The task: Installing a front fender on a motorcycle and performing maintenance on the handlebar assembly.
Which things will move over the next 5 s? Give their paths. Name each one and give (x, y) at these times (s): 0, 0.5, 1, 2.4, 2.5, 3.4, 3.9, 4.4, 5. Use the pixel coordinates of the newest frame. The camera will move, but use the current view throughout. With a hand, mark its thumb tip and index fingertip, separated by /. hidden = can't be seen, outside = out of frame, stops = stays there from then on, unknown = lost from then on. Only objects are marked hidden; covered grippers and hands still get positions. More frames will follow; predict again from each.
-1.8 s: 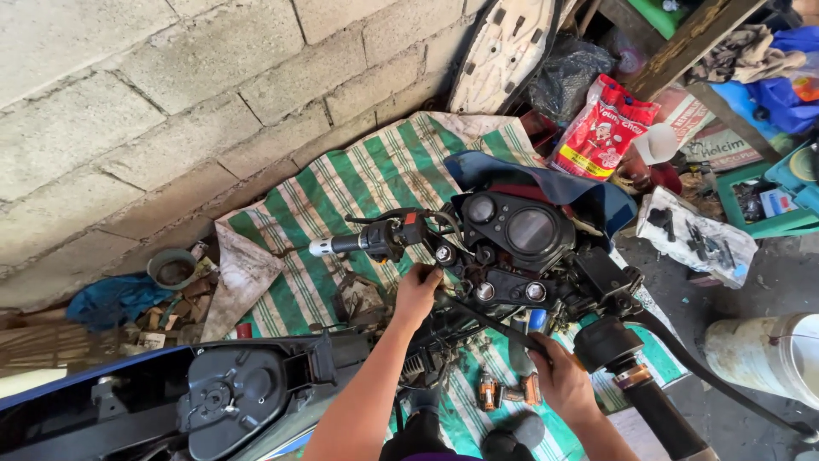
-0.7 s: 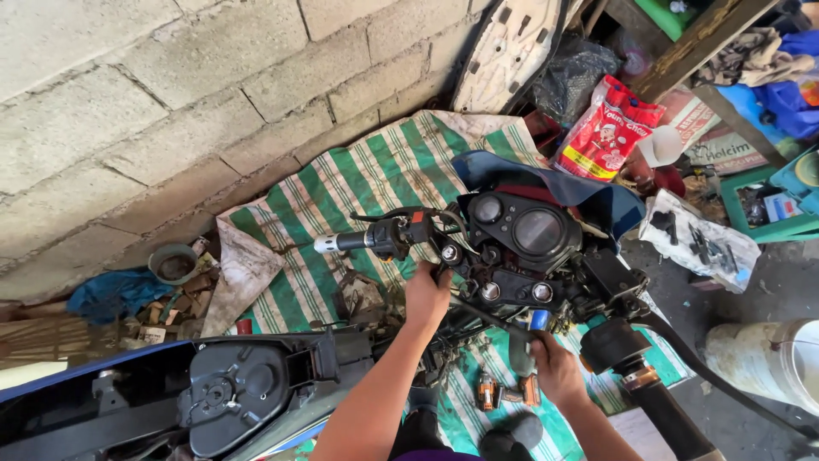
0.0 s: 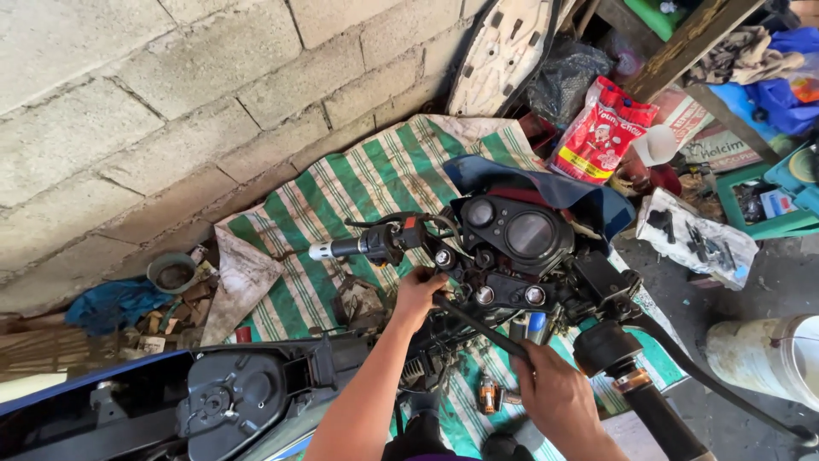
right hand: (515, 362)/(523, 340) (515, 351)/(530, 345) (512, 359)/(529, 360) (498, 357)/(513, 360) (501, 355)/(516, 357) (503, 338)/(518, 337) (501, 351)/(517, 349) (504, 346)/(518, 338) (506, 338)/(520, 338)

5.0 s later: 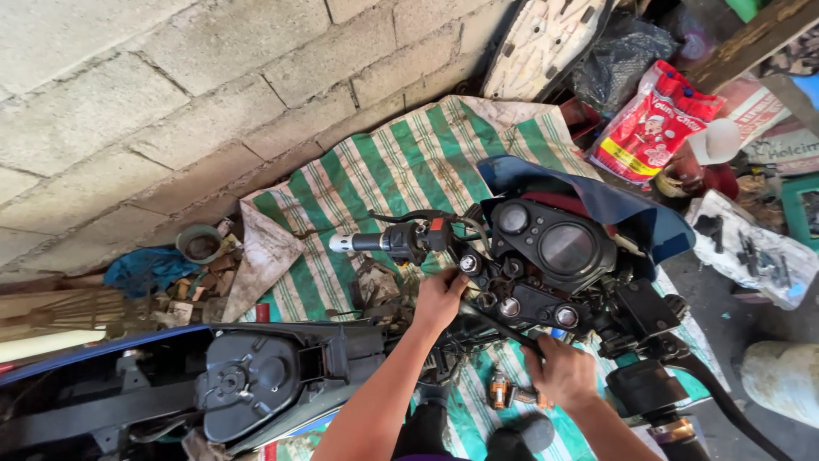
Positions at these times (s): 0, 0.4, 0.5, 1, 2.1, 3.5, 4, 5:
right hand: (525, 351)/(541, 352) (531, 363)/(540, 357) (520, 376)/(534, 361) (529, 366)/(542, 366) (521, 356)/(536, 353) (525, 361)/(547, 364) (521, 351)/(537, 352) (528, 365)/(540, 362)

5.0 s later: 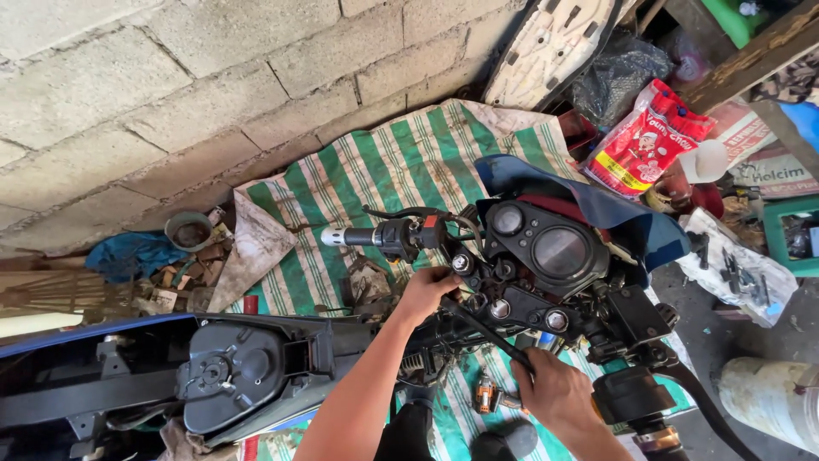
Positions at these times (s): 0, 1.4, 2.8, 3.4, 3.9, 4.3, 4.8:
long black-handled wrench: (491, 336) (492, 329) (491, 331) (487, 328) (500, 357) (614, 429) (614, 423)
left hand: (460, 275)/(462, 284) (460, 276)/(460, 277) (460, 277)/(462, 280) (459, 279)/(457, 275) (462, 303)/(465, 313) (553, 368)/(563, 364) (559, 351)/(571, 356)
right hand: (515, 364)/(527, 361) (505, 345)/(521, 348) (513, 359)/(529, 356) (503, 344)/(522, 347) (521, 382)/(529, 381) outside/(670, 453) outside

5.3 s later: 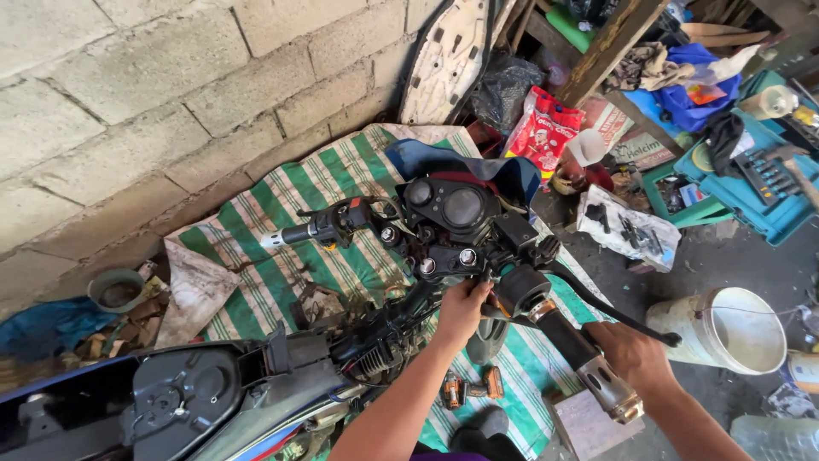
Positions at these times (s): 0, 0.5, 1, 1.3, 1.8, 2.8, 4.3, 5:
long black-handled wrench: (532, 324) (491, 319) (531, 328) (534, 328) (513, 325) (528, 333) (546, 339) (555, 339)
left hand: (488, 282)/(495, 295) (472, 290)/(463, 297) (484, 287)/(490, 290) (489, 288)/(494, 293) (490, 293)/(486, 299) (491, 287)/(493, 295) (493, 283)/(493, 299) (488, 284)/(493, 281)
right hand: (608, 352)/(590, 326) (486, 327)/(494, 325) (605, 356)/(596, 345) (597, 364)/(591, 345) (567, 351)/(567, 346) (569, 351)/(579, 356) (561, 350)/(578, 349) (576, 359)/(598, 363)

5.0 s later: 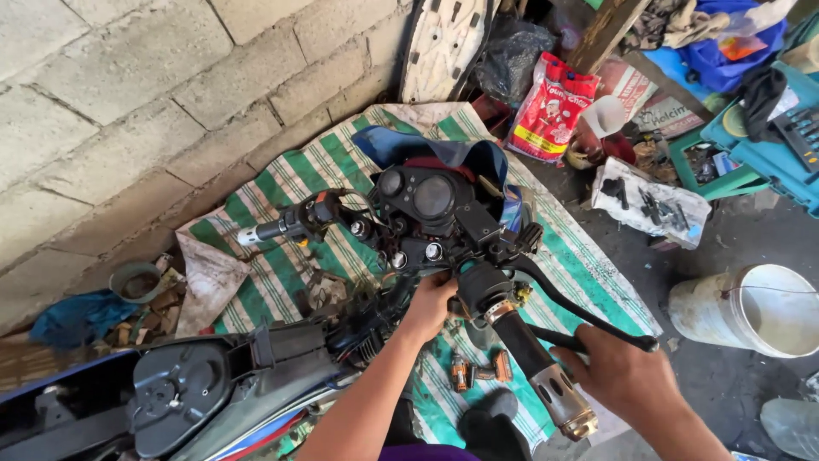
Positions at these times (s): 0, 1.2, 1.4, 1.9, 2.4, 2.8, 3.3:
left hand: (463, 276)/(471, 272) (465, 282)/(470, 294) (461, 276)/(466, 289) (463, 279)/(458, 298) (459, 279)/(460, 297) (461, 279)/(468, 286) (461, 278)/(465, 293)
right hand: (558, 353)/(582, 357) (550, 362)/(572, 366) (550, 361)/(572, 367) (539, 347)/(562, 356) (543, 347)/(558, 353) (553, 352)/(574, 359) (547, 350)/(575, 364)

